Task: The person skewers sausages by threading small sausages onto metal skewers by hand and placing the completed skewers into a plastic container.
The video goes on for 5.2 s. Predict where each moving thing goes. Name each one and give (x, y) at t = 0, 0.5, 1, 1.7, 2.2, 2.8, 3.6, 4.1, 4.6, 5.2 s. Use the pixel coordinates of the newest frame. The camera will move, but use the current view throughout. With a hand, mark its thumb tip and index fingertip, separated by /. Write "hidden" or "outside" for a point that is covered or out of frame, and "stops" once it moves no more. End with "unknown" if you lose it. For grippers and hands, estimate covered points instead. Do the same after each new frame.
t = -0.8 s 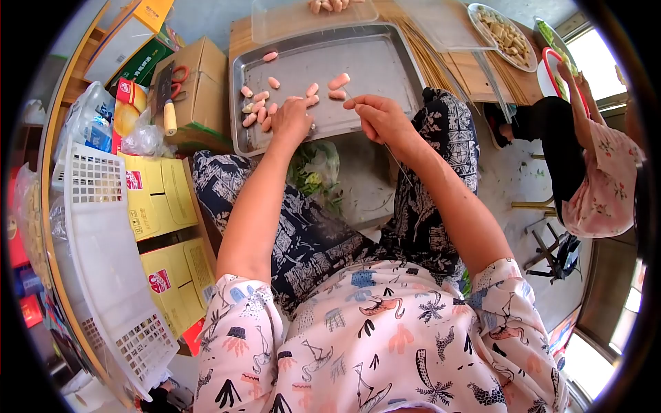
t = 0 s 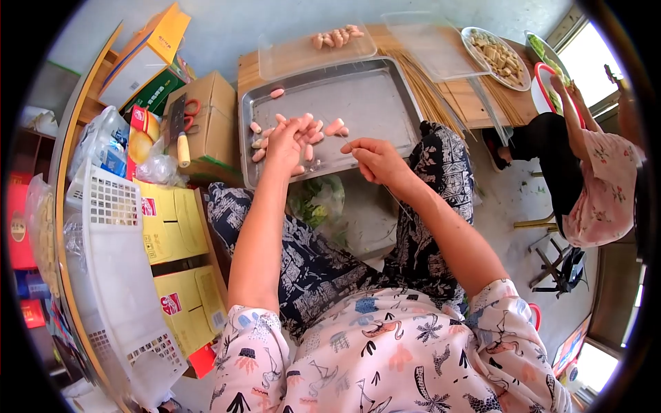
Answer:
thin metal skewer: (380, 177) (368, 180) (368, 178) (368, 175) (370, 172) (370, 173) (367, 179) stops
small pink sausage: (334, 127) (324, 136) (325, 135) (326, 133) (336, 125) (337, 129) (328, 138) stops
small pink sausage: (305, 121) (303, 118) (305, 118) (316, 121) (331, 118) (331, 122) (322, 132) stops
small pink sausage: (309, 152) (309, 152) (309, 152) (309, 152) (309, 152) (316, 128) (308, 123) (309, 123) (311, 124) (316, 126)
left hand: (303, 119)/(305, 121) (298, 116)/(308, 118) (297, 116)/(308, 116) (310, 117)/(319, 120) (321, 133)/(319, 134) (315, 125)/(316, 128) (305, 117)/(306, 126) (302, 117)/(307, 125) (305, 117)/(306, 129) (310, 118)/(309, 131)

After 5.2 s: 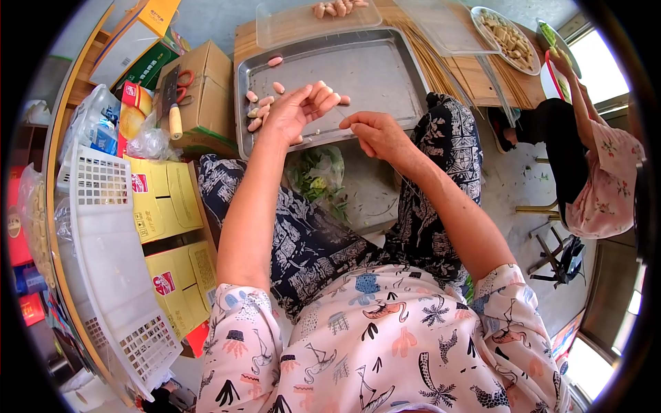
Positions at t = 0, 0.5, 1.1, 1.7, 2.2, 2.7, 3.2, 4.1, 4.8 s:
thin metal skewer: (369, 148) (370, 144) (379, 147) (374, 150) (368, 151) (368, 152) (368, 152) (367, 149) (351, 133)
small pink sausage: (328, 102) (340, 106) (346, 104) (341, 109) (334, 115) (334, 116) (334, 115) (335, 113) (303, 101)
small pink sausage: (322, 95) (333, 100) (340, 96) (333, 102) (325, 108) (326, 109) (326, 109) (327, 106) (294, 96)
small pink sausage: (316, 89) (327, 92) (334, 91) (327, 96) (318, 102) (318, 103) (318, 103) (319, 99) (284, 91)
small pink sausage: (296, 139) (296, 139) (296, 140) (293, 90) (297, 88) (300, 90) (301, 89) (312, 92) (279, 86)
left hand: (309, 84)/(308, 97) (317, 86)/(329, 92) (297, 140)/(290, 135) (286, 89)/(296, 91) (288, 85)/(300, 87) (292, 83)/(303, 89) (294, 83)/(305, 89) (304, 89)/(315, 95) (282, 83)/(286, 91)

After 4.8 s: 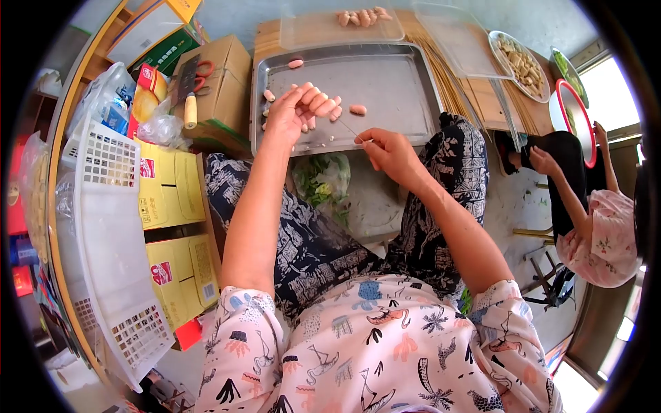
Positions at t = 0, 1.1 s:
thin metal skewer: (368, 145) (372, 36)
small pink sausage: (325, 107) (340, 20)
small pink sausage: (317, 101) (334, 18)
small pink sausage: (310, 95) (329, 16)
small pink sausage: (304, 90) (325, 13)
left hand: (304, 87)/(308, 95) (305, 76)/(312, 73)
right hand: (366, 143)/(360, 143) (368, 38)/(365, 43)

